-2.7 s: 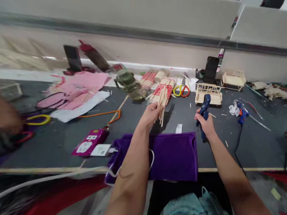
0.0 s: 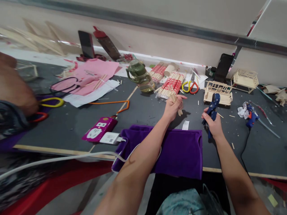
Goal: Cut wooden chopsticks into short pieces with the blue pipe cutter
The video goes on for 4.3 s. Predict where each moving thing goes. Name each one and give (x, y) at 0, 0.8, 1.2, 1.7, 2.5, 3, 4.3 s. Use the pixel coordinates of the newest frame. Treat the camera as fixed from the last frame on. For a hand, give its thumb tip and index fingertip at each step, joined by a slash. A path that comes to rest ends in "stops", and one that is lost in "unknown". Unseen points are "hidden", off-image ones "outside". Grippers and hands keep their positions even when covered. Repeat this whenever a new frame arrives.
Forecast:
blue pipe cutter: (213, 109) (212, 109) (212, 109) (203, 111) (194, 118) (193, 120) (199, 114)
bundle of wooden chopsticks: (176, 103) (181, 99) (183, 99) (186, 107) (186, 115) (184, 117) (187, 112)
left hand: (182, 97)/(186, 100) (185, 100)/(185, 108) (187, 99)/(184, 108) (193, 110)/(180, 113) (191, 121)/(180, 122) (189, 122)/(179, 124) (195, 115)/(184, 118)
right hand: (203, 113)/(205, 112) (203, 114)/(204, 112) (202, 113)/(204, 112) (202, 118)/(202, 111) (198, 124)/(197, 114) (197, 127)/(196, 121) (196, 121)/(200, 124)

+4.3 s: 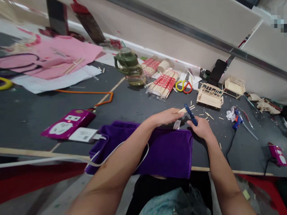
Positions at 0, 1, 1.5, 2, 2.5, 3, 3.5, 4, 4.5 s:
blue pipe cutter: (191, 115) (190, 114) (191, 113) (207, 110) (203, 113) (201, 114) (202, 113) (206, 113) (210, 112)
bundle of wooden chopsticks: (181, 112) (179, 112) (180, 110) (175, 105) (174, 105) (172, 107) (176, 109) (168, 103) (169, 103)
left hand: (188, 116)/(177, 118) (187, 115)/(178, 116) (187, 115)/(180, 117) (181, 107)/(177, 112) (181, 104)/(180, 103) (179, 101)/(180, 105) (186, 108)/(183, 110) (175, 97)/(177, 102) (178, 100)/(179, 103)
right hand: (188, 122)/(191, 125) (187, 120)/(191, 124) (187, 120)/(192, 124) (200, 115)/(199, 112) (195, 119)/(195, 114) (193, 120)/(194, 115) (193, 120)/(194, 114) (198, 116)/(199, 113) (202, 114)/(202, 112)

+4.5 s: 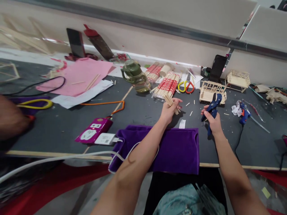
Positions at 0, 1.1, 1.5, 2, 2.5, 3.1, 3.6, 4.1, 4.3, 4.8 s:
blue pipe cutter: (213, 108) (196, 114) (192, 117) (195, 115) (195, 113) (197, 111) (197, 112) (194, 113) stops
bundle of wooden chopsticks: (172, 103) (182, 115) (178, 116) (178, 111) (178, 108) (180, 107) (177, 106) (177, 109) stops
left hand: (179, 100)/(181, 103) (189, 117)/(180, 119) (184, 119)/(178, 121) (185, 114)/(178, 118) (178, 105)/(174, 111) (180, 108)/(177, 112) (183, 106)/(174, 113) (177, 108)/(176, 112) (178, 107)/(176, 112) (179, 105)/(175, 112)
right hand: (204, 111)/(205, 108) (198, 121)/(198, 112) (196, 124)/(196, 114) (195, 121)/(194, 117) (194, 120)/(196, 111) (197, 118)/(199, 111) (197, 120)/(199, 111) (195, 121)/(197, 112) (194, 121)/(197, 112) (192, 120)/(195, 113)

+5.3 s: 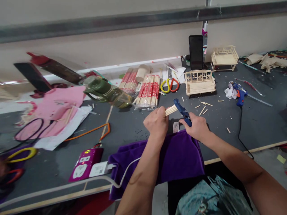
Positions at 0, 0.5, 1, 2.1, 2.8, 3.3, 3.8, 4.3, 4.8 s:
blue pipe cutter: (183, 113) (196, 105) (197, 103) (196, 105) stops
bundle of wooden chopsticks: (169, 111) (162, 110) (161, 112) (159, 114) stops
left hand: (165, 110)/(165, 115) (168, 111)/(160, 114) (168, 113)/(161, 112) (162, 111)/(165, 104) (162, 112)/(166, 105) (163, 111)/(166, 105) (163, 111)/(166, 104) (165, 109)/(166, 104) (165, 106)/(166, 110)
right hand: (179, 121)/(187, 121) (188, 112)/(188, 110) (190, 109)/(189, 106) (188, 111)/(188, 107) stops

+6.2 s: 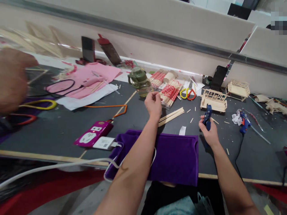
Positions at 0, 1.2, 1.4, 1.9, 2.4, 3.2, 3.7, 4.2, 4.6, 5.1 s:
blue pipe cutter: (208, 118) (198, 128) (199, 132) (200, 126) (173, 96) (169, 94) (169, 94) (171, 95) (177, 98) (177, 98)
right hand: (199, 123)/(200, 118) (196, 129)/(200, 123) (202, 127)/(204, 123) (211, 126)/(209, 125) (198, 104)/(195, 103) (199, 118)/(199, 117) (198, 116)/(197, 117) (205, 128)/(205, 122) (212, 122)/(212, 120) (206, 123)/(205, 124)

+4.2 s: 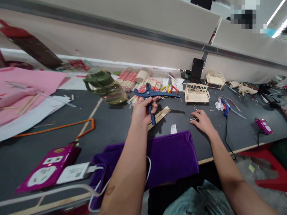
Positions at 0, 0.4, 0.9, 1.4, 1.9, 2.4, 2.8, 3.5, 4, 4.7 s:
blue pipe cutter: (152, 95) (159, 97) (159, 98) (153, 96) (159, 97) (149, 95) (149, 93) (171, 102) (173, 100) (188, 104)
short cut chopstick pieces: (196, 116) (200, 116) (201, 112) stops
left hand: (154, 99)/(151, 97) (160, 100)/(159, 99) (161, 100)/(159, 100) (155, 98)/(153, 97) (160, 99)/(159, 99) (151, 94)/(149, 95) (152, 94)/(151, 95) (176, 102)/(173, 102) (179, 104)/(175, 100) (172, 104)/(173, 103)
right hand: (194, 120)/(193, 115) (199, 114)/(198, 112) (194, 115)/(193, 117) (183, 138)/(188, 146) (172, 155)/(170, 155) (174, 130)/(174, 129) (165, 146)/(169, 141) (175, 121)/(184, 100) (175, 121)/(188, 98) (183, 118)/(178, 108)

